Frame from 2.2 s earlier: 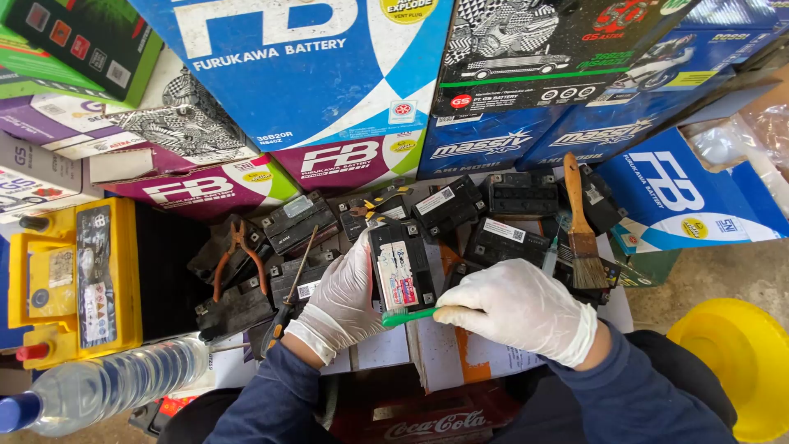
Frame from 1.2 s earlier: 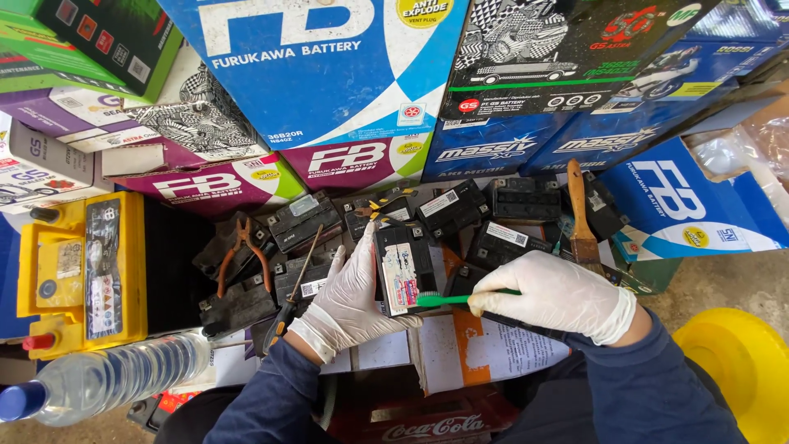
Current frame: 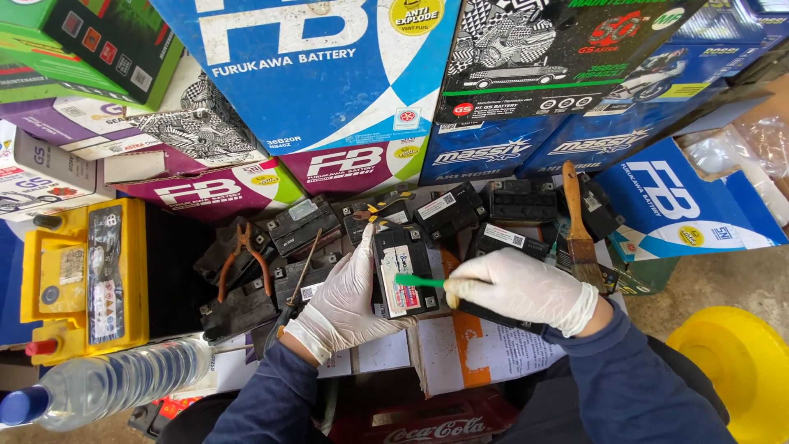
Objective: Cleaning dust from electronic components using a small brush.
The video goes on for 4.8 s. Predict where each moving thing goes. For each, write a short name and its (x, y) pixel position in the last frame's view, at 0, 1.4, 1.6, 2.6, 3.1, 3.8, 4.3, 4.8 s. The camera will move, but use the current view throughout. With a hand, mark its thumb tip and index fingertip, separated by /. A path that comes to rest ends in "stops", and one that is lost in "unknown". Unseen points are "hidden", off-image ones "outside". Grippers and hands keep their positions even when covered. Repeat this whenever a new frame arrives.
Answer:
green toothbrush: (444, 284) (436, 234) (429, 248) (439, 237) (438, 242) (425, 255) (432, 241) (424, 247)
left hand: (402, 351)/(381, 223) (417, 335)/(377, 217) stops
right hand: (453, 283)/(442, 297) (444, 244)/(430, 223) (448, 258)/(427, 242) (452, 243)/(434, 227) (450, 254)/(434, 236) (441, 265)/(422, 251) (449, 256)/(430, 237) (441, 261)/(419, 246)

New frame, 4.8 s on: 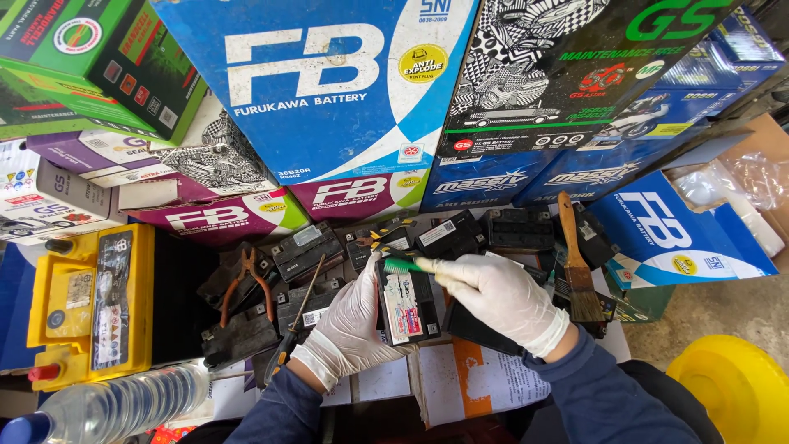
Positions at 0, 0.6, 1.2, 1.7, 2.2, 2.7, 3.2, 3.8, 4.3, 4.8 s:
green toothbrush: (428, 270) (432, 267) (437, 263) (432, 283) (441, 268) (435, 283) (439, 264) (426, 262) (419, 271) (430, 252)
right hand: (445, 284)/(423, 269) (450, 282)/(430, 264) (454, 279)/(436, 260) (450, 294)/(429, 282) (458, 280)/(437, 262) (450, 291)/(431, 276) (453, 282)/(433, 264) (443, 276)/(427, 260) (431, 280)/(411, 272) (445, 264)/(425, 244)

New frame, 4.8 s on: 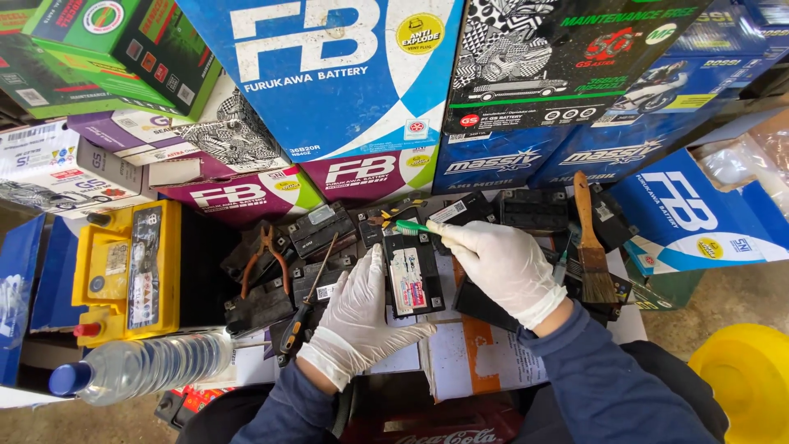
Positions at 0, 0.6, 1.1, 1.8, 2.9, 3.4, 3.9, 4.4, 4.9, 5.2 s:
green toothbrush: (436, 231) (461, 222) (459, 229) (471, 213) (464, 247) (453, 242) (431, 268) (420, 280) (434, 303) (430, 304)
small black battery with a worn white and pink label: (413, 274) (414, 275) (432, 266) (431, 260) (425, 280) (416, 278) stops
left hand: (430, 335)/(380, 248) (455, 305)/(384, 241) (437, 310)/(411, 228) (441, 292)/(415, 215) (427, 312)/(412, 243) (422, 315)/(399, 254) (420, 309)/(401, 258) (421, 312)/(400, 251) stops
right hand: (451, 242)/(431, 222) (471, 233)/(459, 213) (462, 239)/(455, 226) (471, 220)/(465, 222) (436, 241)/(427, 245) (435, 247)/(421, 246) (455, 290)/(428, 247) (445, 292)/(424, 276) (459, 302)/(436, 295) (459, 307)/(434, 303)

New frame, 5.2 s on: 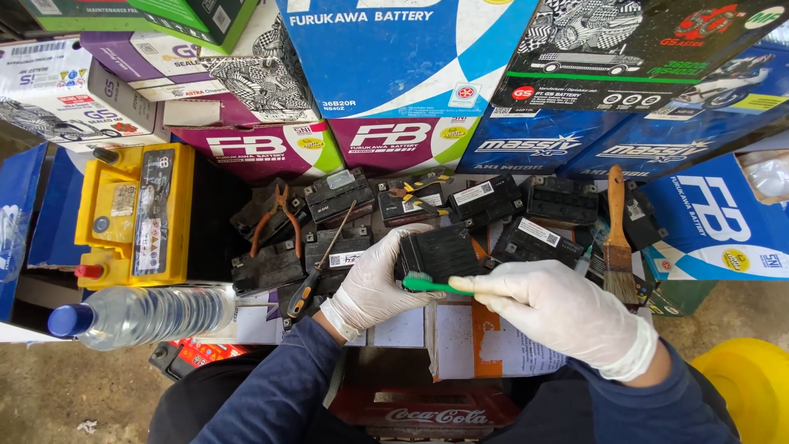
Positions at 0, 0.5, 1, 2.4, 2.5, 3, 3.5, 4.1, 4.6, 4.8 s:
green toothbrush: (455, 290) (461, 258) (462, 291) (494, 253) (477, 259) (523, 232) (478, 252) (496, 261) (509, 258) (477, 274)
right hand: (486, 297)/(459, 289) (493, 270)/(463, 258) (495, 292)/(465, 283) (522, 271)/(501, 248) (502, 277)/(474, 255) (545, 253)/(527, 224) (502, 265)/(474, 242) (528, 268)/(502, 251) (536, 266)/(511, 252) (506, 285)/(481, 270)

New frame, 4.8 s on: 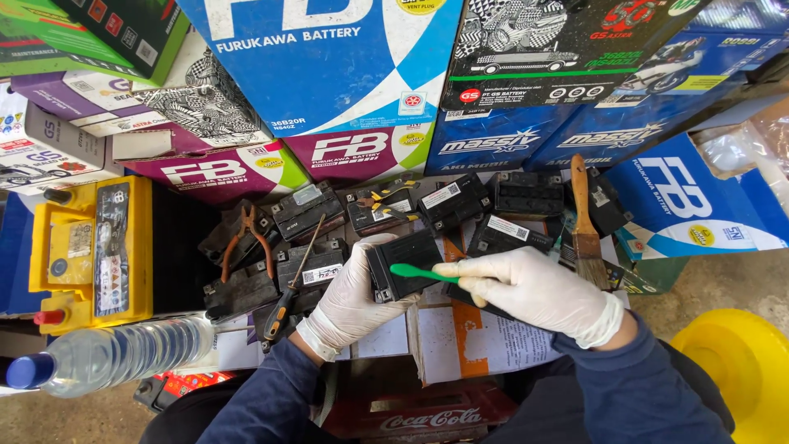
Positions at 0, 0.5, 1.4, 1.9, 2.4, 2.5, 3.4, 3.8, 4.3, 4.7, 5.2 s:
green toothbrush: (444, 277) (431, 305) (426, 308) (436, 303) (427, 305) (429, 303) (450, 292) (471, 271) (446, 262) (420, 276) (423, 266)
right hand: (472, 285)/(447, 273) (457, 339)/(437, 295) (443, 346)/(432, 300) (451, 341)/(443, 292) (444, 343)/(435, 296) (445, 340)/(435, 293) (469, 328)/(458, 283) (486, 298)/(480, 256) (467, 297)/(445, 250) (435, 311)/(416, 268) (439, 301)/(422, 257)

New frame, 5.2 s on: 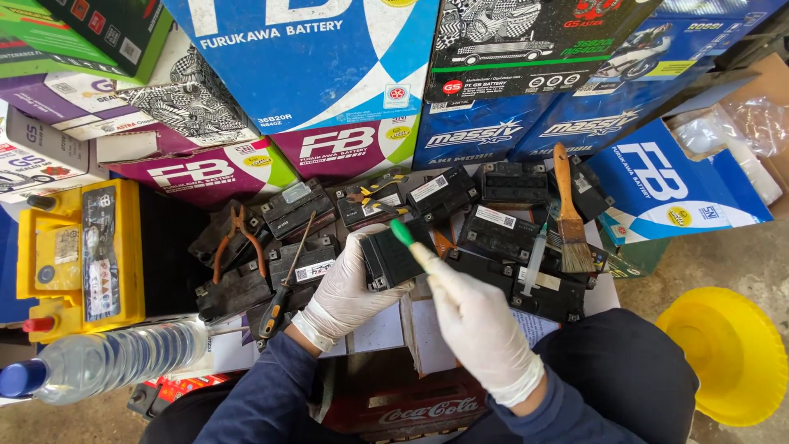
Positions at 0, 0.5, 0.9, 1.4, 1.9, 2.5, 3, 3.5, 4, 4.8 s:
right hand: (436, 287)/(418, 244) (430, 295)/(414, 248) (426, 300)/(409, 252) (448, 284)/(425, 244) (441, 290)/(418, 251) (443, 292)/(421, 251) (439, 294)/(420, 252) (437, 294)/(419, 251) (439, 292)/(419, 251) (437, 286)/(420, 246)

